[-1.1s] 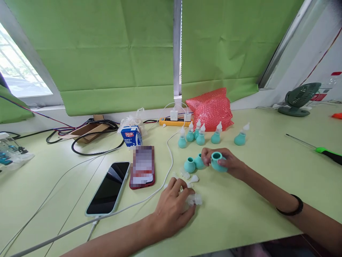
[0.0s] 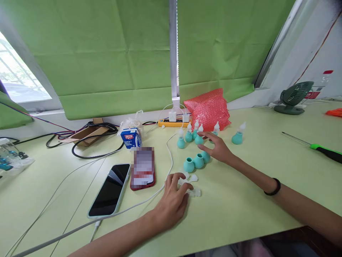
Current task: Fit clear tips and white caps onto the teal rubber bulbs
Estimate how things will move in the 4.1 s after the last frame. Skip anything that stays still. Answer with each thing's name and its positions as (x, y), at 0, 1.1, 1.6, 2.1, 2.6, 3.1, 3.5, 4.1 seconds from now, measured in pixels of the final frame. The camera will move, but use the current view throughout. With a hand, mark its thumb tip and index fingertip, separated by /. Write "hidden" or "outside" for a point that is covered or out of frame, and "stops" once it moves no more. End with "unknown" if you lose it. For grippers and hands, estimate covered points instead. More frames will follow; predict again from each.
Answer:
teal rubber bulb with clear tip: (181, 141) (204, 162) (201, 182) (198, 202) (197, 193) (197, 190) (197, 193) (197, 193)
left hand: (183, 195)/(194, 191) (182, 194)/(190, 191) (182, 180)/(179, 198) (175, 169)/(174, 173) (175, 176)/(181, 171) (187, 188)/(185, 183) (184, 184)/(184, 192) (185, 187)/(187, 183)
right hand: (198, 146)/(196, 135) (205, 170)/(204, 159) (194, 206)/(190, 207) (194, 208)/(188, 200) (191, 199)/(186, 189) (192, 182)/(187, 179) (192, 183)/(191, 186) (192, 180)/(191, 183)

